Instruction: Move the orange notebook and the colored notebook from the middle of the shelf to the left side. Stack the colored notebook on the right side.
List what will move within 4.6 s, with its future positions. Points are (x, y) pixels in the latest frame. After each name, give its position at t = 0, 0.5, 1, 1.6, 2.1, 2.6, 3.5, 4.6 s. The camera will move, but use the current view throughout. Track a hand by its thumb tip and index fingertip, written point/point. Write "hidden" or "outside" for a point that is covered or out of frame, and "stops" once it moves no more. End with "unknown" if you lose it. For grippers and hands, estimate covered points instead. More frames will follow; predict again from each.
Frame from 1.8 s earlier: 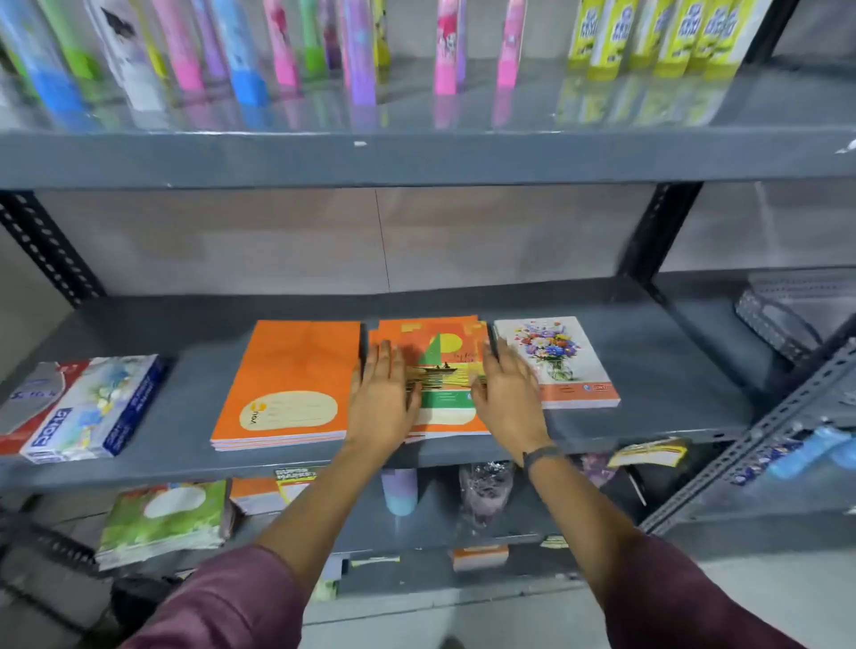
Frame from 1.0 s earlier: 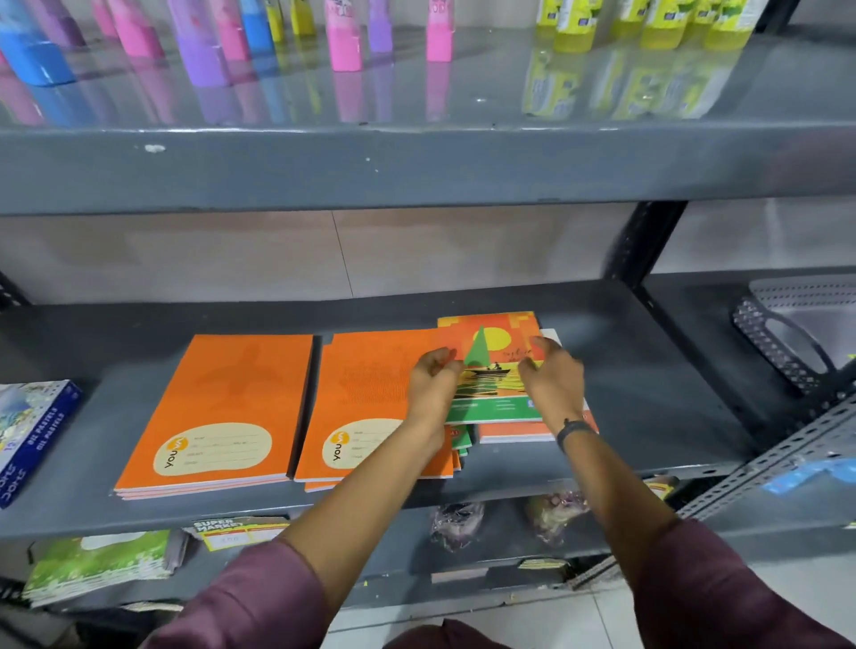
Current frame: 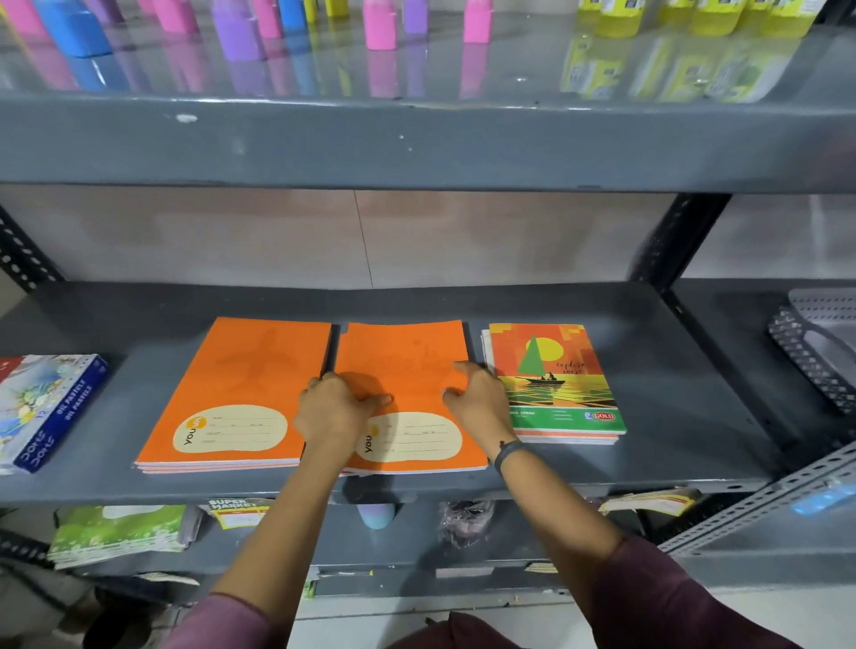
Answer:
orange notebook: (404, 395) (311, 356) (232, 393) (219, 398) (219, 398) (219, 398) (219, 398) hidden
colored sailboat notebook: hidden (415, 396) (415, 396) (408, 394) (469, 358) (547, 380) stops
orange notebook: hidden (335, 408) (335, 408) (335, 408) (335, 408) (335, 408) (368, 371) (227, 394)
colored sailboat notebook: hidden hidden hidden hidden hidden hidden (400, 451) (403, 407)
left hand: (384, 393)/(338, 391) (237, 360)/(217, 363) (154, 392)/(136, 401) (380, 395)/(374, 383) (430, 353)/(432, 350) (427, 366)/(413, 362) (331, 375)/(313, 351) (348, 425)/(353, 395)
right hand: (448, 386)/(455, 361) (347, 348)/(359, 343) (285, 396)/(310, 395) (420, 385)/(445, 367) (518, 327)/(516, 319) (529, 353)/(531, 337) (416, 371)/(435, 351) (410, 394)/(438, 382)

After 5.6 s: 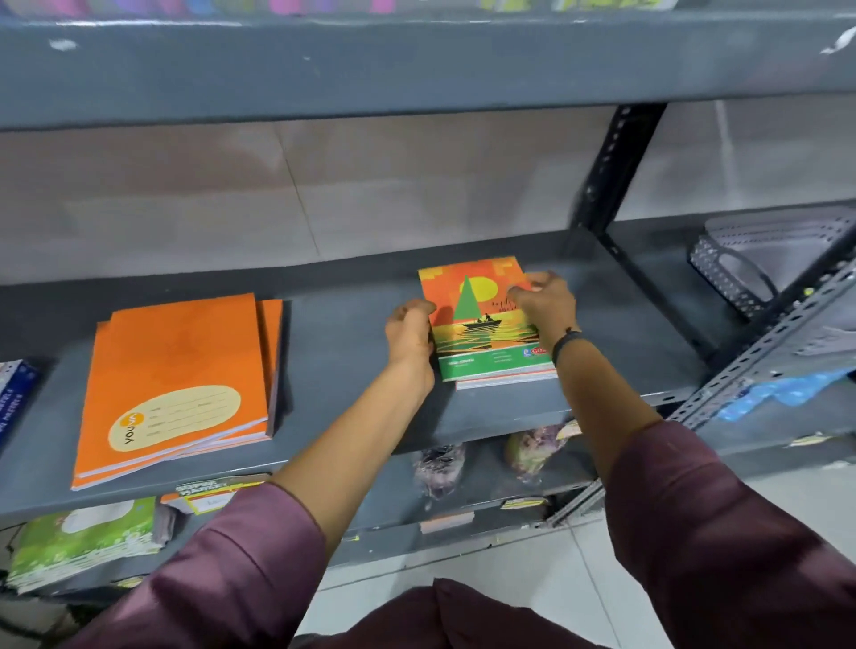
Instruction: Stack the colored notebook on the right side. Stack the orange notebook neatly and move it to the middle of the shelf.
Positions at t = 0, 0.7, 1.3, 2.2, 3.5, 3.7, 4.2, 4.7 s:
orange notebook: (179, 381) (179, 381) (179, 381) (179, 381) (184, 371) (195, 366) (189, 370) (185, 368)
colored sailboat notebook: (483, 316) (501, 323) stops
left hand: (435, 309)/(432, 304) (470, 300)/(483, 319) (485, 384)/(465, 353) (484, 388)/(461, 359) (145, 397)/(129, 401) (170, 396)/(150, 394) (142, 468)/(122, 412) (136, 465)/(117, 417)
right hand: (509, 289)/(512, 286) (540, 277)/(524, 311) (531, 384)/(539, 335) (537, 389)/(548, 341) (218, 401)/(238, 407) (215, 432)/(243, 410) (237, 452)/(273, 401) (243, 447)/(274, 410)

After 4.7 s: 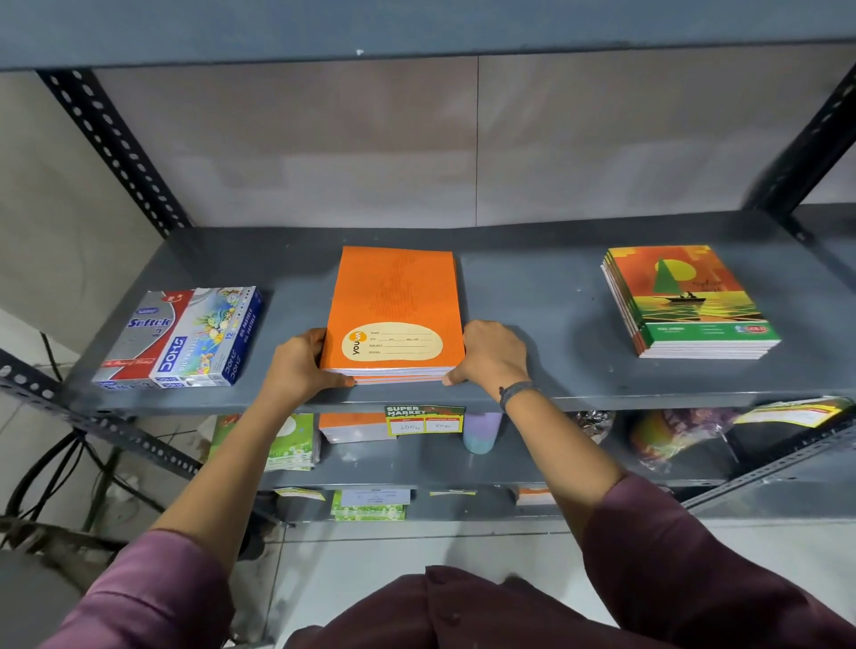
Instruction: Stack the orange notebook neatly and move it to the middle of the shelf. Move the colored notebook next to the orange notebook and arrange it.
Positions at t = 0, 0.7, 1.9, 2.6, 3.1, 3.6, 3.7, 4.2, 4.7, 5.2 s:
orange notebook: (395, 306) (397, 306) (397, 305) (398, 307) (452, 303) stops
colored sailboat notebook: (686, 292) (686, 292) (686, 292) (686, 292) (686, 292) (686, 292) (688, 294) (677, 294) (603, 291) (587, 294)
stack of orange notebooks: (395, 317) (396, 317) (397, 316) (398, 318) (451, 314) stops
stack of small colored notebooks: (683, 304) (683, 304) (683, 304) (683, 304) (683, 304) (683, 304) (685, 304) (673, 306) (600, 302) (583, 305)
left hand: (355, 383)/(335, 342) (355, 387)/(329, 342) (344, 352)/(346, 330) (345, 348)/(346, 331) (404, 347)/(405, 330) (547, 321)/(548, 288) (587, 334)/(584, 303) (665, 348)/(655, 320) (597, 333)/(581, 312) (582, 335)/(566, 313)
right hand: (443, 381)/(466, 353) (439, 387)/(458, 356) (429, 362)/(440, 329) (430, 364)/(440, 329) (484, 351)/(490, 324) (604, 293)/(616, 277) (642, 289)/(653, 276) (758, 286)/(741, 302) (661, 285)/(655, 297) (637, 295)/(636, 304)

